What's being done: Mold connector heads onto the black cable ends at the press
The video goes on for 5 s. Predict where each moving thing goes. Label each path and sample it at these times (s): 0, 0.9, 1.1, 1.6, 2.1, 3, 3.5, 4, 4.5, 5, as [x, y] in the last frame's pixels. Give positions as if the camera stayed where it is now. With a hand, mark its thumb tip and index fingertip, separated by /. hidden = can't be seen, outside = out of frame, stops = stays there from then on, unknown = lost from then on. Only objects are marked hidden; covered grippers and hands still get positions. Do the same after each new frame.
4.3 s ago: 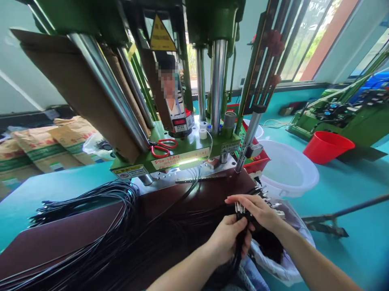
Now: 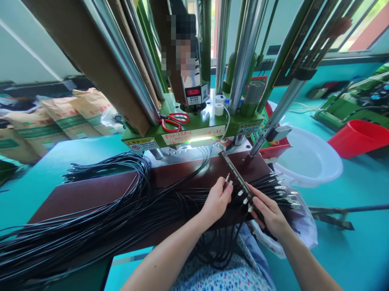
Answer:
black cable bunch with metal plugs: [237, 209] [234, 209] [234, 210] [233, 211] [233, 211] [241, 212] [235, 201] [232, 201] [265, 197] hidden
slotted metal fixture bar: [242, 184] [238, 187] [238, 187] [239, 188] [234, 189] [248, 193] [245, 185] [243, 185] [280, 179] hidden
left hand: [234, 184]/[229, 191] [236, 186]/[228, 193] [231, 181]/[226, 189] [228, 182]/[220, 200] [230, 182]/[219, 201] [258, 159]/[257, 159] [233, 172]/[227, 184] [231, 172]/[224, 184] [233, 183]/[238, 198] [209, 243]/[196, 235]
right hand: [253, 196]/[245, 185] [249, 200]/[241, 187] [249, 199]/[240, 187] [252, 200]/[242, 188] [250, 205]/[240, 189] [264, 213]/[253, 196] [258, 202]/[250, 188] [254, 203]/[248, 188] [289, 203]/[286, 186] unknown

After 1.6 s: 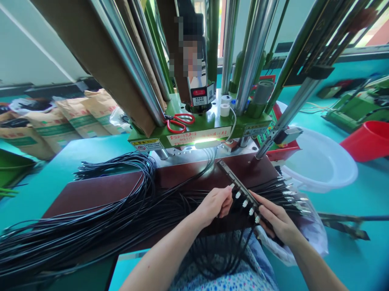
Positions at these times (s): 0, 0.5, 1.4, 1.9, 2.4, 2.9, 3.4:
black cable bunch with metal plugs: [239, 216] [238, 216] [247, 217] [240, 206] [238, 205] [272, 203] hidden
slotted metal fixture bar: [244, 192] [240, 193] [254, 198] [252, 189] [249, 189] [290, 185] hidden
left hand: [234, 186]/[225, 204] [235, 186]/[224, 206] [266, 162]/[265, 162] [239, 176]/[232, 188] [237, 176]/[229, 187] [239, 188]/[244, 204] [213, 248]/[200, 239]
right hand: [259, 205]/[248, 192] [257, 211]/[246, 193] [272, 220]/[260, 201] [265, 208]/[256, 193] [261, 209]/[254, 192] [300, 212]/[296, 192] unknown

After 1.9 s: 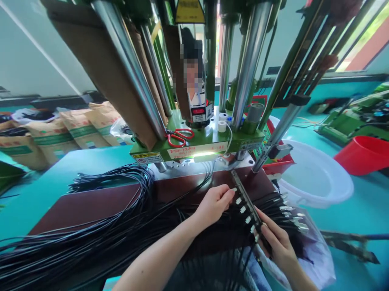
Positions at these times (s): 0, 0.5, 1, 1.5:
black cable bunch with metal plugs: [237, 221] [234, 221] [269, 219] hidden
slotted metal fixture bar: [248, 204] [245, 203] [284, 200] hidden
left hand: [235, 190]/[229, 203] [233, 190]/[226, 202] [235, 203]/[240, 219] [209, 270]/[196, 259]
right hand: [261, 224]/[253, 208] [258, 225]/[251, 207] [294, 227]/[291, 207] unknown

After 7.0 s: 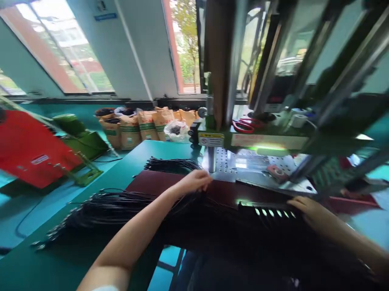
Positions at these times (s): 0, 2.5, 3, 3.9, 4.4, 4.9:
black cable bunch with metal plugs: [272, 221] [259, 175] [260, 177] stops
left hand: [213, 180]/[209, 185] [239, 163]/[240, 160] [246, 161]/[246, 160] [252, 160]/[251, 161] [252, 157]/[252, 158] [255, 163]/[251, 157]
right hand: [309, 213]/[288, 205] [266, 162]/[260, 158] [261, 161]/[256, 160] [256, 161]/[254, 161] [253, 157]/[252, 157] [254, 161]/[250, 160]

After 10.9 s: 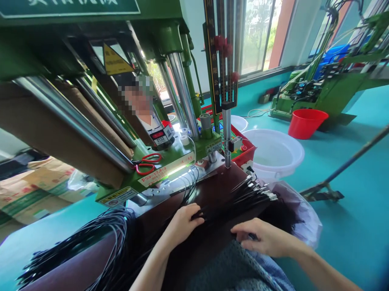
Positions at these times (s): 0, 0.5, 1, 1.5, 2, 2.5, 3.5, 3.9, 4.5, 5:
black cable bunch with metal plugs: [237, 202] [236, 200] [233, 193] [245, 178] [246, 177] [250, 177] [256, 180] [257, 177] [242, 211] [233, 219]
left hand: [203, 218]/[199, 223] [193, 208]/[192, 210] [197, 216]/[197, 221] [230, 189]/[231, 194] [230, 190]/[229, 194] [230, 192]/[228, 194] [236, 194]/[232, 198] [232, 189]/[233, 197] [252, 254]/[248, 249] [231, 210]/[240, 218]
right hand: [243, 245]/[230, 234] [214, 233]/[206, 232] [225, 193]/[218, 184] [232, 186]/[226, 177] [251, 170]/[239, 170] [259, 165]/[252, 164] [257, 170]/[255, 168] [255, 166]/[256, 170] [232, 211]/[226, 221] [206, 204]/[200, 212]

